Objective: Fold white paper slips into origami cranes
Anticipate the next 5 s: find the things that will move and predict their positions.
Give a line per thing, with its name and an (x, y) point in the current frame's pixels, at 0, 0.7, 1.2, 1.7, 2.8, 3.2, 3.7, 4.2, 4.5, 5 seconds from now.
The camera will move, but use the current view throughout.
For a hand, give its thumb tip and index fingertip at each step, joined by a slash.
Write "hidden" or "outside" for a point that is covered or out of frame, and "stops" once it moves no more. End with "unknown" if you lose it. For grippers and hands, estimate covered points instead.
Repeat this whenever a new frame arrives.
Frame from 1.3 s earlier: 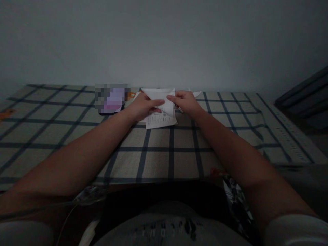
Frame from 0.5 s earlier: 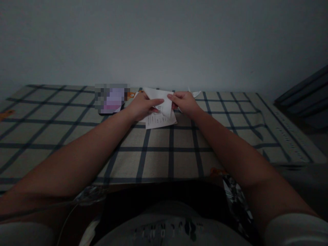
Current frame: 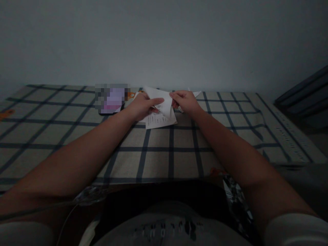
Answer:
left hand: (163, 101)/(162, 99) (162, 95)/(160, 98) (160, 92)/(157, 98) (156, 88)/(154, 92) (148, 81)/(149, 87) (161, 97)/(158, 102) (162, 99)/(159, 103) (159, 101)/(158, 100) (160, 100)/(159, 100) (162, 101)/(162, 102)
right hand: (167, 92)/(170, 100) (169, 94)/(172, 100) (170, 95)/(173, 100) (170, 95)/(172, 100) (170, 97)/(172, 100) (172, 93)/(174, 97) (170, 93)/(173, 99) (167, 97)/(169, 100) (168, 97)/(170, 100) (167, 100)/(170, 102)

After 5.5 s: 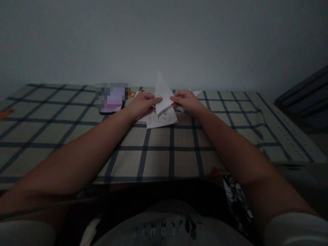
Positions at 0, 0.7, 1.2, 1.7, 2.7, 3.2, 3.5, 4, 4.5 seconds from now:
white printed paper slip: (163, 94) (165, 92) (167, 89) (167, 87) (171, 84) (171, 84) (165, 92) (164, 95) (164, 98)
left hand: (163, 99)/(161, 104) (163, 99)/(161, 104) (162, 100)/(161, 104) (163, 100)/(160, 105) (161, 98)/(159, 107) (161, 100)/(154, 111) (160, 99)/(157, 106) (159, 98)/(159, 101) (157, 102)/(161, 98)
right hand: (169, 98)/(172, 100) (171, 95)/(174, 98) (173, 94)/(176, 96) (174, 93)/(176, 95) (177, 90)/(179, 93) (175, 91)/(178, 94) (172, 96)/(174, 99) stops

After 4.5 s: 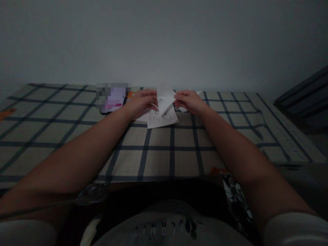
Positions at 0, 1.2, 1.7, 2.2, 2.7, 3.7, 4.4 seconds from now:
left hand: (158, 102)/(162, 98) (165, 106)/(162, 110) (165, 106)/(160, 110) (163, 105)/(161, 106) (162, 104)/(156, 107) (161, 93)/(159, 102) (160, 101)/(156, 99)
right hand: (173, 97)/(174, 98) (169, 100)/(170, 101) (166, 107)/(168, 109) (169, 104)/(169, 106) (170, 100)/(173, 104) (171, 101)/(174, 104) (172, 92)/(174, 99)

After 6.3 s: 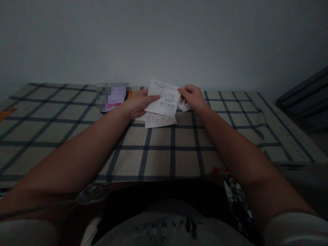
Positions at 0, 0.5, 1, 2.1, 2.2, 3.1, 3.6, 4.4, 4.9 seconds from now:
white printed paper slip: (163, 98) (160, 92) (162, 90) (164, 93) (164, 93) (167, 99) (166, 106) (165, 102) (164, 100)
left hand: (161, 98)/(163, 94) (157, 95)/(159, 89) (155, 93)/(159, 87) (159, 91)/(158, 88) (158, 90)/(157, 90) (162, 103)/(162, 101) (166, 108)/(167, 108) (164, 104)/(166, 102) (165, 102)/(165, 103)
right hand: (178, 89)/(180, 95) (171, 102)/(168, 97) (171, 93)/(174, 99) (172, 95)/(176, 97) (172, 92)/(175, 91) (174, 89)/(178, 91) (168, 94)/(173, 98) (165, 99)/(171, 102) (164, 102)/(171, 104)

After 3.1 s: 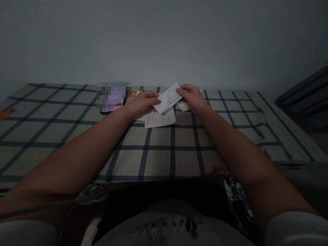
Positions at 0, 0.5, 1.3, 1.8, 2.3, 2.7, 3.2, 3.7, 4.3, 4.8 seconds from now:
white printed paper slip: (167, 98) (166, 106) (165, 101) (163, 100) (163, 101) (163, 103) (163, 103) (162, 98) (163, 95) (160, 92)
left hand: (161, 102)/(161, 101) (166, 108)/(167, 108) (164, 103)/(166, 101) (165, 102)/(165, 102) (165, 104)/(166, 104) (166, 104)/(165, 107) (165, 105)/(164, 107) (163, 97)/(162, 100) (163, 97)/(161, 100) (162, 94)/(160, 97)
right hand: (173, 88)/(177, 91) (168, 94)/(173, 97) (164, 98)/(170, 101) (164, 102)/(171, 103) (164, 97)/(172, 100) (165, 99)/(172, 98) (169, 89)/(173, 94) (167, 100)/(170, 102) (166, 100)/(168, 100) (166, 102)/(167, 100)

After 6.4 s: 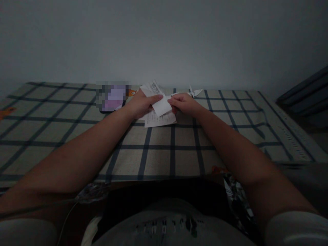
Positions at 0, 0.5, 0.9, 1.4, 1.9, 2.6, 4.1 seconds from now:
left hand: (163, 97)/(161, 94) (162, 95)/(160, 92) (162, 94)/(161, 94) (163, 97)/(162, 96) (158, 91)/(158, 90) (165, 103)/(166, 103) (166, 103)/(165, 106)
right hand: (165, 101)/(172, 109) (167, 103)/(171, 109) (166, 102)/(171, 109) (166, 104)/(168, 105) (167, 107)/(163, 96) (165, 98)/(168, 104) (166, 97)/(171, 102)

